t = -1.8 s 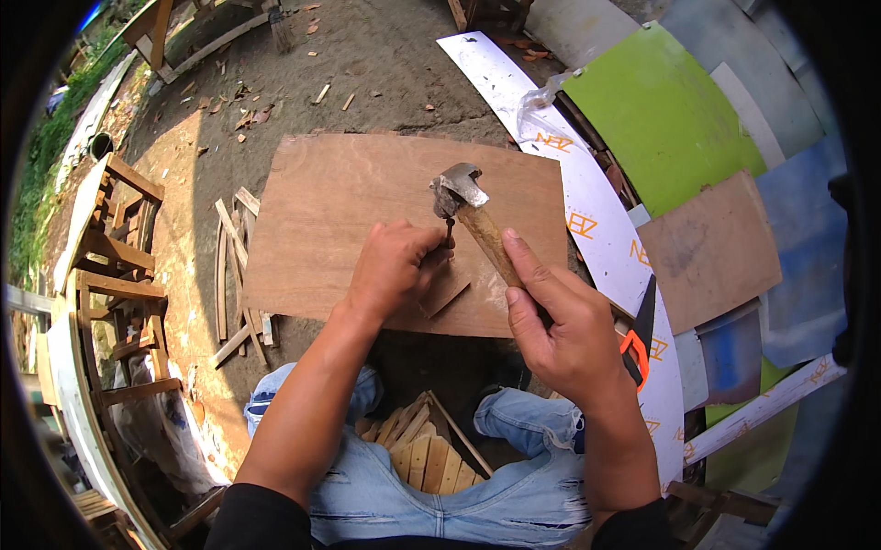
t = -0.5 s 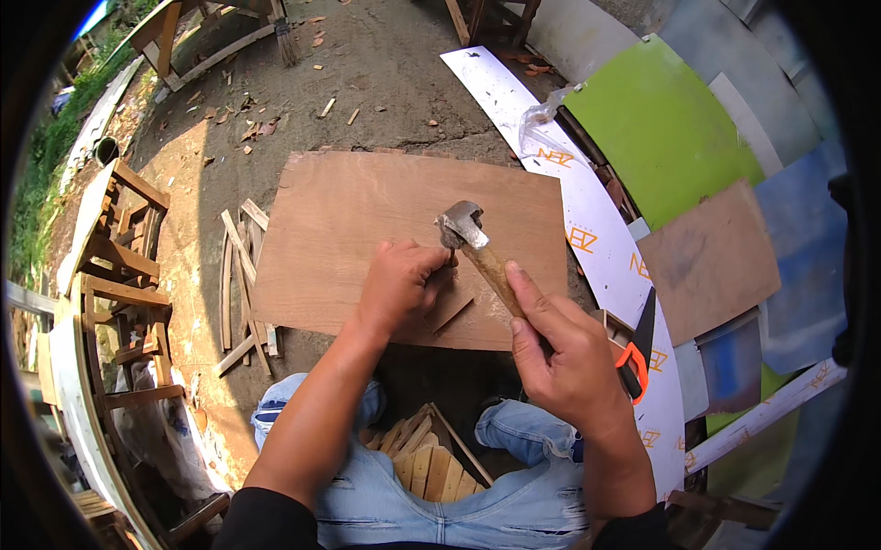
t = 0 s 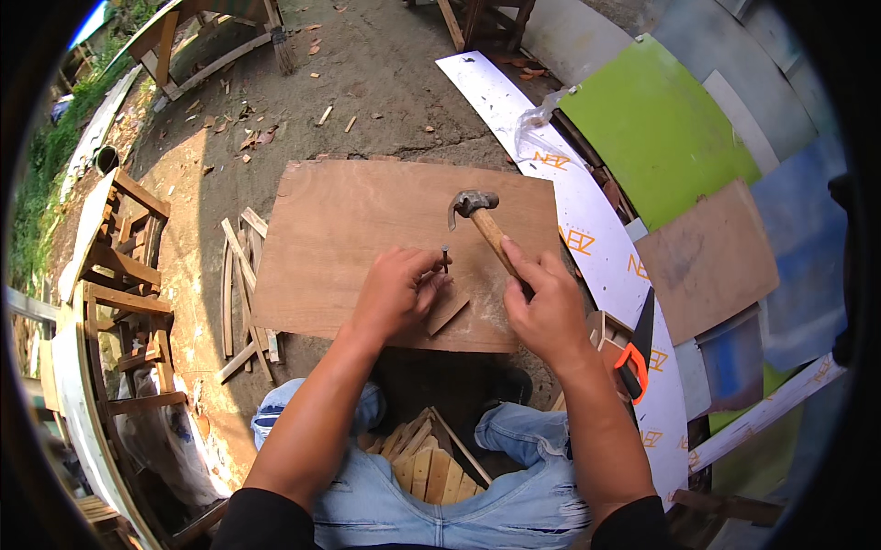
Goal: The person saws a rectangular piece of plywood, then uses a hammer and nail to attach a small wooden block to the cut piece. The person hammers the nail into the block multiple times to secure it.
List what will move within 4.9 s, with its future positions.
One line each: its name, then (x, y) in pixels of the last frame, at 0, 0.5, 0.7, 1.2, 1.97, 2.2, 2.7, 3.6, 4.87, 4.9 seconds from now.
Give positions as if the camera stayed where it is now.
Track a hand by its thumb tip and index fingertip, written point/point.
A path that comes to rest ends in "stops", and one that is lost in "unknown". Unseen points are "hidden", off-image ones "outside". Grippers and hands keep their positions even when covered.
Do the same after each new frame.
claw hammer with wooden handle: (494, 238) (481, 248) (486, 256) stops
long dark nail: (446, 260) (469, 285) (479, 284) (458, 302) (484, 304) (486, 308) (491, 318) (521, 260) (507, 286) (505, 289)
small square plywood block: (439, 305) (437, 292) (443, 278) (444, 289) (458, 277) (458, 281) (462, 291) (445, 252) (432, 269) (434, 274)
left hand: (449, 282)/(442, 261) (430, 322)/(428, 267) (427, 296)/(435, 233) (444, 279)/(446, 275) (452, 261)/(464, 265) (449, 260)/(465, 266) (448, 264)/(469, 274) (426, 245)/(444, 231) (431, 253)/(431, 253) (436, 256)/(431, 254)
right hand: (513, 283)/(506, 240) (473, 310)/(467, 268) (488, 284)/(483, 267) (477, 310)/(463, 291) (500, 313)/(500, 315) (507, 316)/(500, 309) (512, 323)/(503, 316) (504, 273)/(501, 284) (507, 301)/(511, 290) (513, 306)/(516, 291)

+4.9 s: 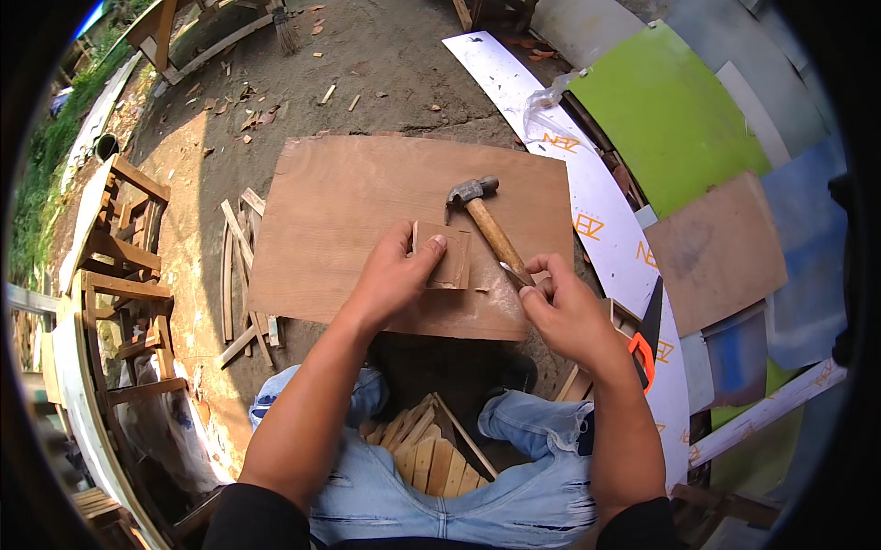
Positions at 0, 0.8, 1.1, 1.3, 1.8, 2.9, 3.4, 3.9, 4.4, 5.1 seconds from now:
claw hammer with wooden handle: (494, 234) (494, 234) (494, 234) (494, 234) (494, 234) (567, 255) (546, 273) (569, 268) (541, 280) (519, 248)
long dark nail: (515, 274) (483, 263) (458, 256) (461, 261) (461, 258) (463, 260) (469, 264) (470, 262) (470, 259) (471, 269)
small square plywood block: (440, 256) (433, 281) stops
left hand: (443, 237)/(437, 235) (460, 279)/(465, 266) (447, 280)/(451, 272) (448, 278)/(449, 270) (446, 279)/(448, 266) (450, 279)/(451, 267) (454, 282)/(457, 269) (452, 282)/(457, 267) (451, 281)/(455, 266) (417, 302)/(426, 235)
right hand: (523, 292)/(527, 276) (494, 275)/(503, 225) (543, 267)/(559, 228) (536, 273)/(553, 234) (528, 277)/(546, 234) (570, 337)/(592, 260) (571, 347)/(580, 272) (577, 355)/(593, 271) (557, 361)/(561, 283) (515, 268)/(537, 233)

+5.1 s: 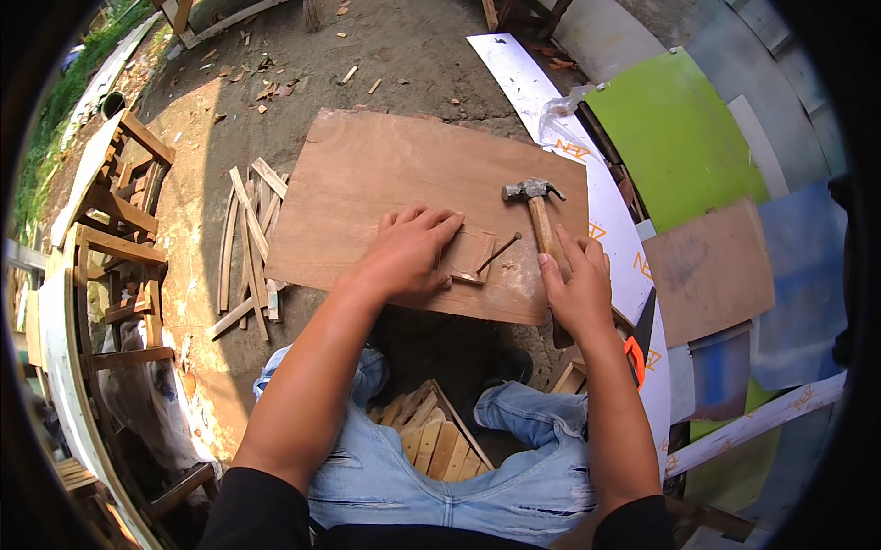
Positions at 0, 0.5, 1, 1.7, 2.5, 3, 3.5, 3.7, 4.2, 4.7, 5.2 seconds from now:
claw hammer with wooden handle: (544, 239) (544, 235) (544, 235) (544, 235) (544, 235) (544, 235) (544, 235) (544, 235) (544, 235) (608, 239) (615, 256)
long dark nail: (497, 254) (502, 258) (503, 259) (531, 268) (512, 265) (512, 259) (511, 257) (516, 254) (503, 243) stops
left hand: (440, 281)/(457, 217) (440, 285)/(455, 222) (443, 286)/(455, 221) (451, 284)/(457, 217) (441, 281)/(459, 218) (442, 282)/(459, 219) (468, 267)/(479, 223) (493, 265)/(497, 255) (487, 264)/(493, 253) stops
right hand: (539, 257)/(560, 227) (509, 233)/(502, 260) (516, 233)/(507, 257) (521, 249)/(529, 269) (517, 264)/(510, 260) (516, 257)/(513, 254) (510, 254)/(506, 257) (511, 258)/(510, 254) (547, 288)/(574, 250) (602, 315)/(626, 255) (620, 346)/(643, 292)

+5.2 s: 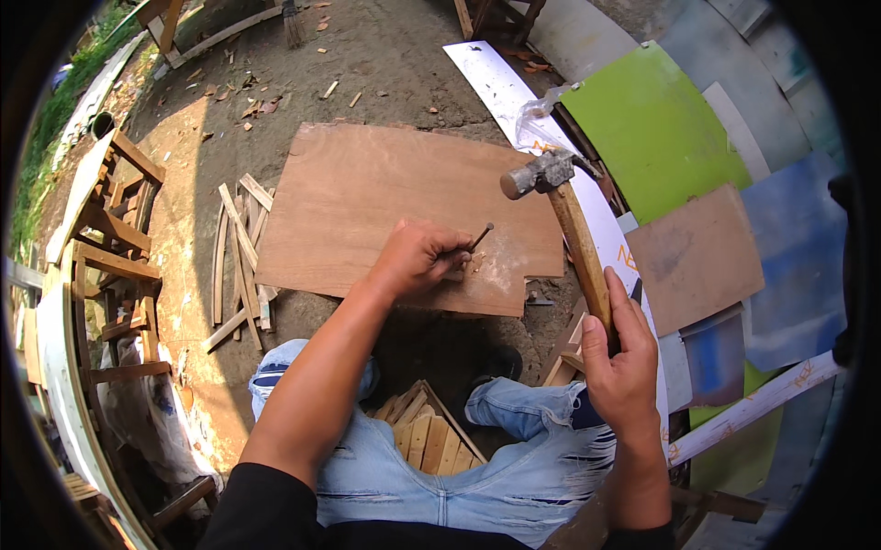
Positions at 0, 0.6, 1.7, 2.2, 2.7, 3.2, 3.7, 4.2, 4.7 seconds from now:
claw hammer with wooden handle: (577, 236) (613, 229) (549, 248) (545, 225) (516, 225) stops
long dark nail: (479, 239) (484, 242) (480, 239) (478, 242) (478, 242) (478, 248) (479, 247) (498, 244) (473, 274)
left hand: (464, 256)/(469, 244) (465, 260)/(468, 250) (461, 257)/(464, 249) (452, 252)/(461, 224) (428, 288)/(437, 219) (432, 289)/(436, 227) (435, 289)/(436, 225) stops
right hand: (593, 324)/(610, 270) (599, 317)/(625, 250) (578, 324)/(581, 256) (546, 285)/(556, 245) (516, 250)/(529, 218) (495, 220)/(491, 230) (495, 212)/(489, 223) (491, 244)/(490, 244) (475, 280)/(474, 266)

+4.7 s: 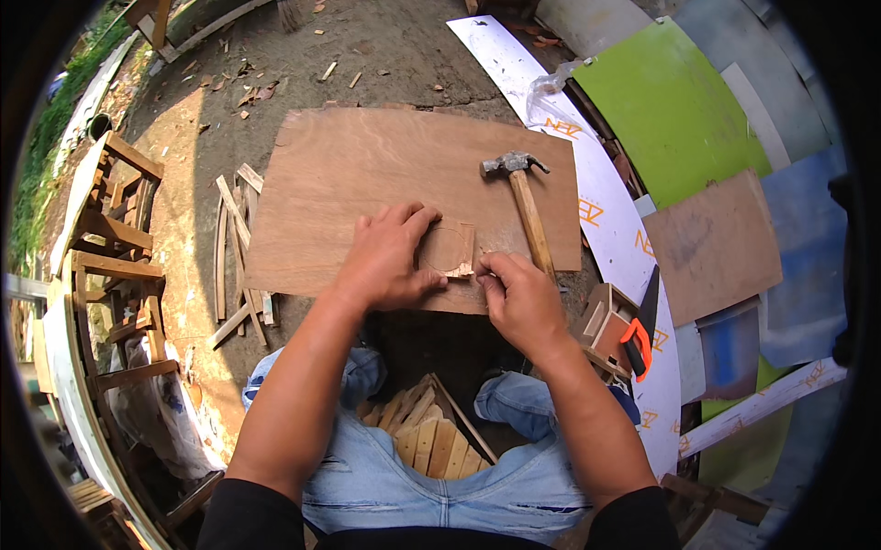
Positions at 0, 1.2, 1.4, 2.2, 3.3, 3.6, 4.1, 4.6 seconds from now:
claw hammer with wooden handle: (530, 214) (530, 214) (530, 214) (530, 214) (530, 214) (530, 214) (530, 214) (559, 204)
long dark nail: (482, 272) (517, 251) (504, 249) (493, 246) (492, 245) (490, 239) (491, 230) (496, 229)
left hand: (438, 282)/(433, 214) (432, 287)/(440, 211) (434, 286)/(442, 213) (435, 287)/(443, 215) (436, 283)/(444, 212) (470, 250)/(472, 230) (474, 251)/(476, 243) (477, 251)/(483, 242)
right hand: (484, 278)/(483, 263) (536, 243)/(539, 228) (515, 245)/(520, 234) (506, 240)/(509, 227) (503, 238)/(505, 222) (505, 232)/(507, 212) (533, 251)/(547, 216) (571, 279)/(567, 248)

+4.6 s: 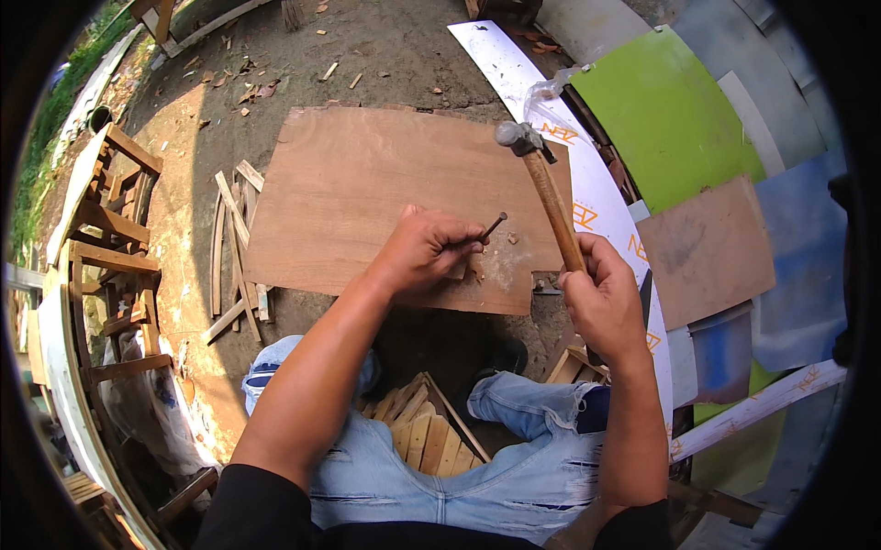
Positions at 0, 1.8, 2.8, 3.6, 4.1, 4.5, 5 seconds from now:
claw hammer with wooden handle: (553, 203) (588, 220) (539, 219) stops
long dark nail: (491, 227) (488, 224) (479, 237) (490, 231) (494, 256) (470, 265) (483, 263)
left hand: (472, 249)/(479, 240) (474, 248)/(479, 239) (431, 282)/(447, 214) (432, 281)/(448, 215) (434, 276)/(438, 209) (435, 275)/(438, 208) (441, 274)/(440, 207)
right hand: (564, 275)/(561, 246) (596, 292)/(604, 212) (491, 222)/(494, 211) (492, 204)/(493, 208) (482, 266)/(481, 243) (468, 271)/(470, 256) (477, 265)/(479, 260)

